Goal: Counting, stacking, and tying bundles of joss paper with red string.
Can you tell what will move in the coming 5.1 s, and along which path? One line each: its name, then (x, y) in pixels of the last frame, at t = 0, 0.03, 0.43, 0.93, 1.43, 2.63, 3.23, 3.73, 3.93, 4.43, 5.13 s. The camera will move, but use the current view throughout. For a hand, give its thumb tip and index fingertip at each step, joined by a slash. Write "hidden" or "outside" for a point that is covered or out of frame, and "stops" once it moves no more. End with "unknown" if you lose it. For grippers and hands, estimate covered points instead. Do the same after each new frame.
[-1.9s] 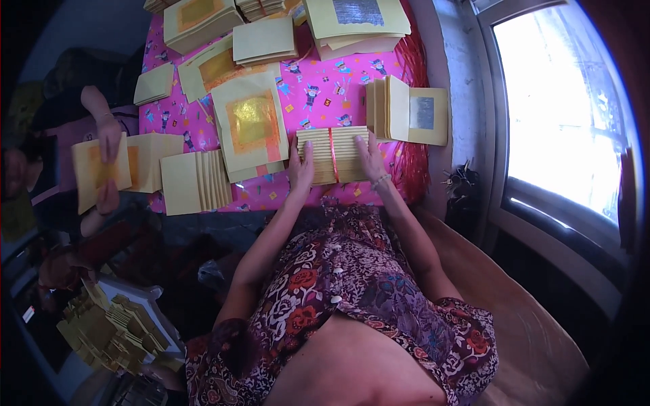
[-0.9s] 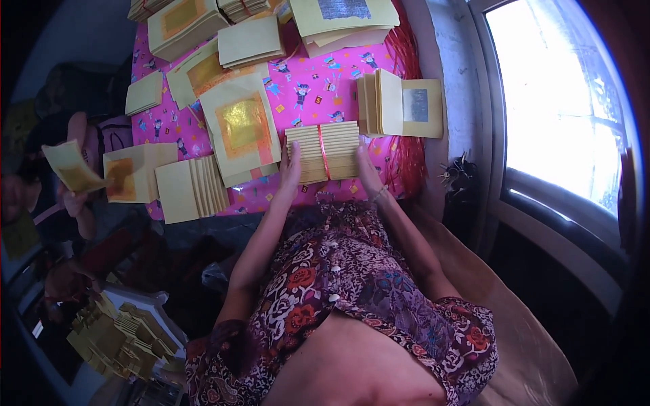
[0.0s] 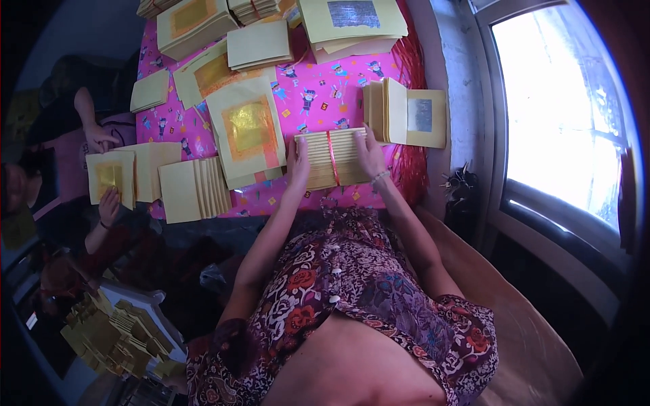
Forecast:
joss paper bundle tied with red string: (332, 158) (332, 159) (333, 158) (333, 157) (335, 155) (279, 22) outside outside outside stops
left hand: (300, 137)/(298, 134) (300, 137)/(298, 134) (299, 137)/(303, 134) (312, 147)/(301, 139) (292, 147)/(300, 147) (217, 66)/(265, 46) outside (249, 6)/(264, 2) (253, 42)/(258, 38) (266, 161)/(268, 152) (286, 194)/(290, 186)
right hand: (358, 133)/(365, 124) (357, 133)/(365, 124) (358, 132)/(363, 120) (349, 144)/(361, 128) (365, 144)/(362, 136) (301, 20)/outside outside outside outside (330, 176)/(328, 170) (411, 126)/(419, 126)

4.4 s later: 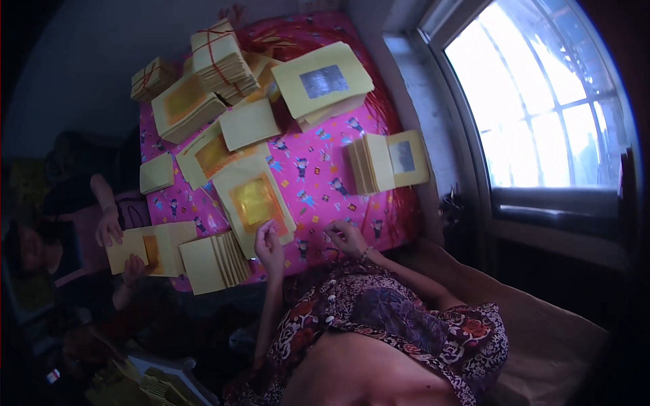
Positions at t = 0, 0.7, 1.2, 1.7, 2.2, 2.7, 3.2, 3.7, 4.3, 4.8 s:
untied stack of folded silver-foil joss paper: (378, 162) (371, 153) (360, 158) (364, 162) (363, 166) (362, 166) (343, 179) (338, 188) (335, 191) (336, 199)
left hand: (272, 228)/(273, 220) (295, 253)/(297, 247) (307, 229)/(310, 224) (341, 185)/(336, 178) (353, 178)/(349, 174) (355, 180)/(351, 176) (346, 187)/(333, 173) (335, 200)/(322, 182) (332, 201)/(322, 189) (335, 204)/(327, 192)
right hand: (330, 231)/(328, 227) (394, 169)/(402, 165) (379, 178)/(375, 170) (374, 169)/(384, 157) (372, 172)/(384, 156) (369, 173)/(385, 156) (357, 190)/(358, 175) (340, 199)/(342, 180) (339, 201)/(348, 179) (336, 206)/(344, 184)

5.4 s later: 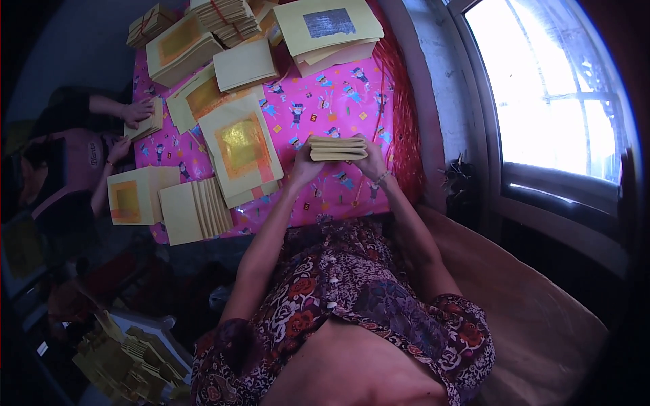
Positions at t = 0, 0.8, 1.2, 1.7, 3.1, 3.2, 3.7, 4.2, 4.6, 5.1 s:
untied stack of folded silver-foil joss paper: (337, 149) (333, 140) (331, 137) (314, 136) (319, 111) (320, 114) (323, 151) (335, 168) stops
folded packet of silver-foil joss paper: hidden hidden (354, 116) (382, 105) (361, 132) (362, 132) (364, 134) (360, 120) (346, 111) (354, 111)
left hand: (329, 155)/(326, 141) (321, 146)/(327, 139) (325, 140)/(327, 131) (308, 136)/(311, 133) (316, 111)/(303, 103) (318, 116)/(308, 106) (325, 146)/(325, 131) (316, 125)/(320, 116) (335, 134)/(323, 118) (332, 134)/(314, 103)
right hand: (346, 157)/(347, 143) (355, 133)/(343, 134) (363, 126)/(366, 131) (401, 108)/(392, 110) (382, 133)/(372, 133) (382, 133)/(372, 134) (378, 139)/(370, 141) (378, 131)/(369, 128) (367, 125)/(360, 124) (380, 120)/(373, 109)

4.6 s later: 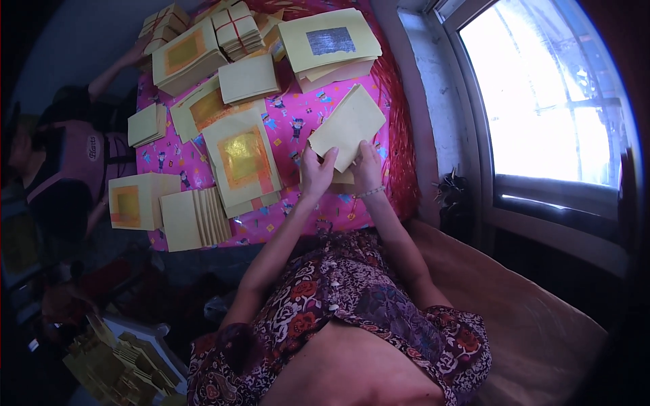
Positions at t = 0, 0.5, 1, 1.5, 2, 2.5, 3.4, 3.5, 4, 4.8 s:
folded packet of silver-foil joss paper: (347, 127) (355, 127) (358, 133) (344, 162) (344, 150) (336, 147) (332, 108) (335, 98) (334, 121) (336, 114)
left hand: (336, 149)/(325, 133) (335, 149)/(319, 118) (313, 151)/(325, 140) (311, 153)/(319, 143) (318, 145)/(320, 137) (310, 144)/(315, 137) (308, 106)/(308, 97) (308, 96)/(308, 88) (313, 121)/(314, 112) (316, 116)/(313, 109)
right hand: (367, 141)/(360, 139) (380, 137)/(374, 125) (380, 142)/(376, 125) (391, 145)/(369, 131) (371, 138)/(366, 136) (368, 147)/(370, 144) (366, 118)/(356, 115) (365, 108)/(360, 103) (363, 127)/(360, 118) (360, 122)/(358, 118)

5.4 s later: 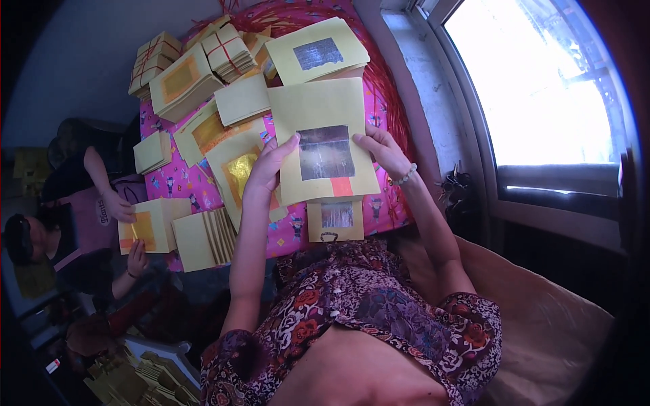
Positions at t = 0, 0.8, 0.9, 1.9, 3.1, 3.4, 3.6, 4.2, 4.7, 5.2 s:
folded packet of silver-foil joss paper: (323, 141) (321, 150) (320, 152) (329, 178) (333, 184) (335, 184) (336, 182) (335, 163) (327, 157) (311, 155)
left hand: (296, 135)/(301, 131) (275, 146)/(292, 140) (274, 144)/(291, 138) (318, 173)/(320, 163) (317, 180)/(317, 165) (319, 181)/(320, 167) (320, 180)/(320, 166) (322, 154)/(322, 141) (312, 151)/(312, 142) (298, 156)/(296, 146)
right hand: (357, 138)/(348, 136) (359, 162)/(356, 159) (360, 163)/(357, 161) (362, 178)/(362, 171) (361, 177)/(367, 172) (363, 178)/(368, 173) (363, 176)/(367, 170) (351, 148)/(345, 148) (345, 153)/(339, 159) (342, 163)/(341, 180)

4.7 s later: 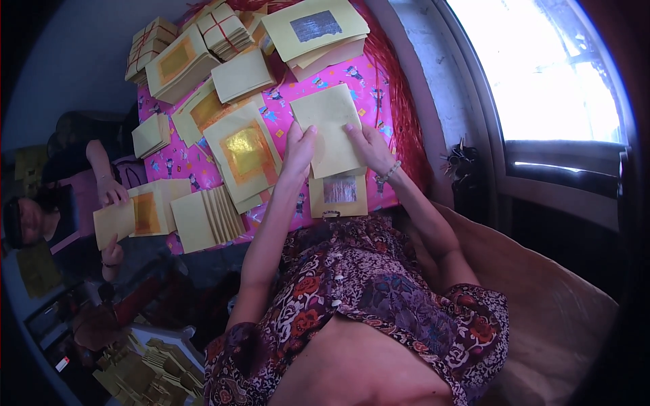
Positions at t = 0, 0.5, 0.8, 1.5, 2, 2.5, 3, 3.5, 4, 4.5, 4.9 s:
untied stack of folded silver-foil joss paper: (338, 192) (338, 192) (338, 192) (338, 192) (338, 192) (338, 192) (338, 192) (346, 153) (358, 142) (342, 155) (340, 151)
folded packet of silver-foil joss paper: (329, 131) (312, 129) (308, 135) (322, 150) (324, 139) (315, 137) (288, 166) (285, 183) (329, 165) (339, 157) (341, 154)
left hand: (313, 125)/(312, 116) (298, 131)/(296, 121) (292, 135)/(290, 129) (306, 147)/(304, 136) (308, 134)/(306, 124) (299, 137)/(295, 126) (274, 168)/(271, 155) (271, 183)/(270, 173) (324, 154)/(325, 140) (332, 140)/(331, 126) (311, 159)/(306, 151)
right hand: (348, 127)/(342, 133) (344, 137)/(343, 155) (344, 138)/(341, 148) (342, 114)/(336, 124) (343, 138)/(343, 150) (348, 157)/(346, 171) (363, 181)/(364, 188) (372, 163)/(363, 166) (367, 139)/(354, 143) (360, 155)/(360, 152) (362, 150)/(364, 153)

